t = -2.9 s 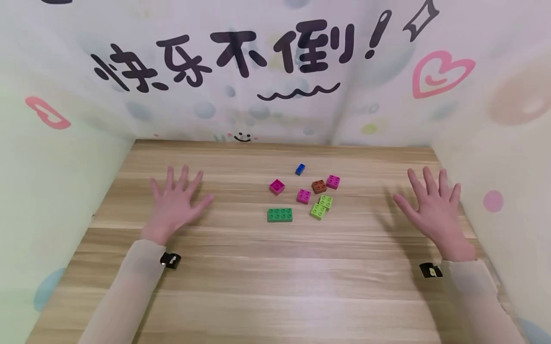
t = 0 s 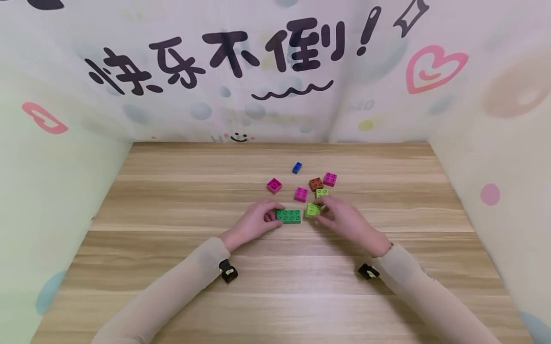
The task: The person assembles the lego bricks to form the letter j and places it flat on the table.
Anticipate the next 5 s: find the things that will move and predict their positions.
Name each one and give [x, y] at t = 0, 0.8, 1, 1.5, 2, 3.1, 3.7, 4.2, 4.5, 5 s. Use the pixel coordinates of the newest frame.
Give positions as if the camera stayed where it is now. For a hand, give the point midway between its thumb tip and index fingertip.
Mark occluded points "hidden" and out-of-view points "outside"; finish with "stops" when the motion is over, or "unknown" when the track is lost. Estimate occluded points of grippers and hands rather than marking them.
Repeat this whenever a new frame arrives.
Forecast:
lime green square lego brick: [313, 210] [303, 212] stops
left hand: [283, 216] [285, 216] [285, 216] [285, 216] [285, 216] [285, 217] [272, 188] [274, 188] [273, 189] [271, 192]
right hand: [313, 210] [302, 213] [301, 213] [298, 213] [298, 213] [298, 217] stops

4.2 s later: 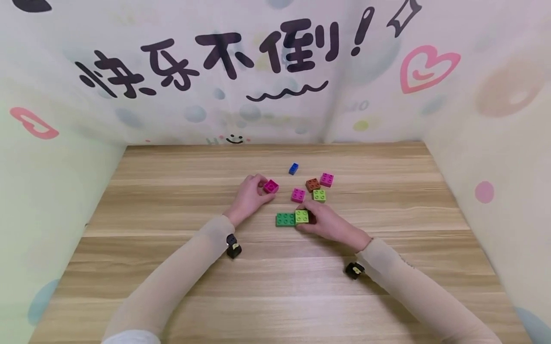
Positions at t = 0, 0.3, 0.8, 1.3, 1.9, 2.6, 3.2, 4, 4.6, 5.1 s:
magenta square lego brick: [270, 187] [269, 187] [269, 195] [272, 204] [274, 211] [276, 217] stops
left hand: [270, 189] [269, 190] [268, 194] [269, 205] [277, 211] [282, 217] [283, 217] [292, 217] [295, 217] [297, 217]

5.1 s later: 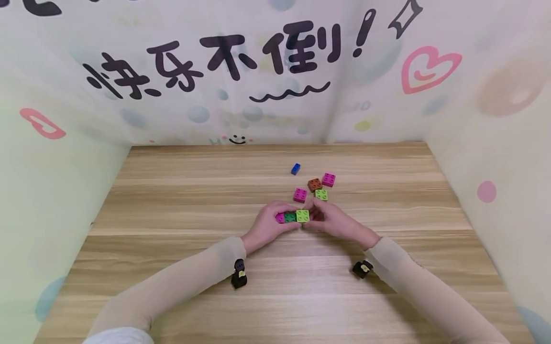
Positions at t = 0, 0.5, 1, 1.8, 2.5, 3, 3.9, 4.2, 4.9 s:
lime green square lego brick: [321, 195] [321, 195] [321, 195] [320, 199] [314, 203] [307, 211] [303, 213] stops
right hand: [303, 219] [315, 204] [321, 196] [321, 199] [313, 205] [306, 213] [303, 214] stops

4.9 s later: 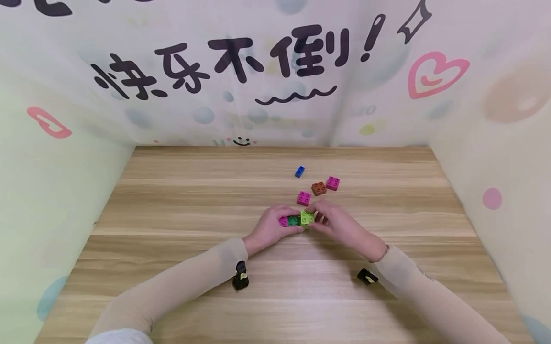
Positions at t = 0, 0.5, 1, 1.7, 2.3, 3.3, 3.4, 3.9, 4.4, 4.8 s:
magenta square lego brick: [332, 183] [332, 183] [332, 183] [332, 183] [332, 183] [334, 193] [334, 194] [327, 199] [316, 205] [310, 209]
right hand: [305, 220] [306, 220] [317, 205] [334, 186] [332, 182] [336, 194] [335, 196] [328, 200] [317, 206] [311, 210]

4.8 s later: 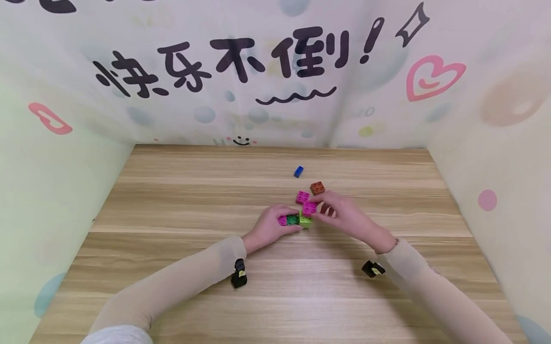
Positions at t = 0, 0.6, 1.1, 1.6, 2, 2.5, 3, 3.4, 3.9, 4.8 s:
right hand: [310, 209] [308, 212] [308, 213] [307, 214] [307, 213] [307, 214] [306, 215] [306, 216] [306, 211] [320, 187]

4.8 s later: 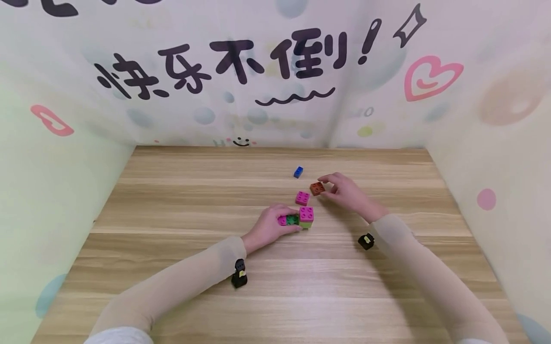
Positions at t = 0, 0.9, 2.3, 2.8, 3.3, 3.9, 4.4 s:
brown square lego brick: [317, 188] [320, 195] [322, 206] [315, 206] [309, 207] stops
right hand: [319, 187] [320, 195] [322, 208] [315, 208] [309, 210] [307, 212] [306, 215]

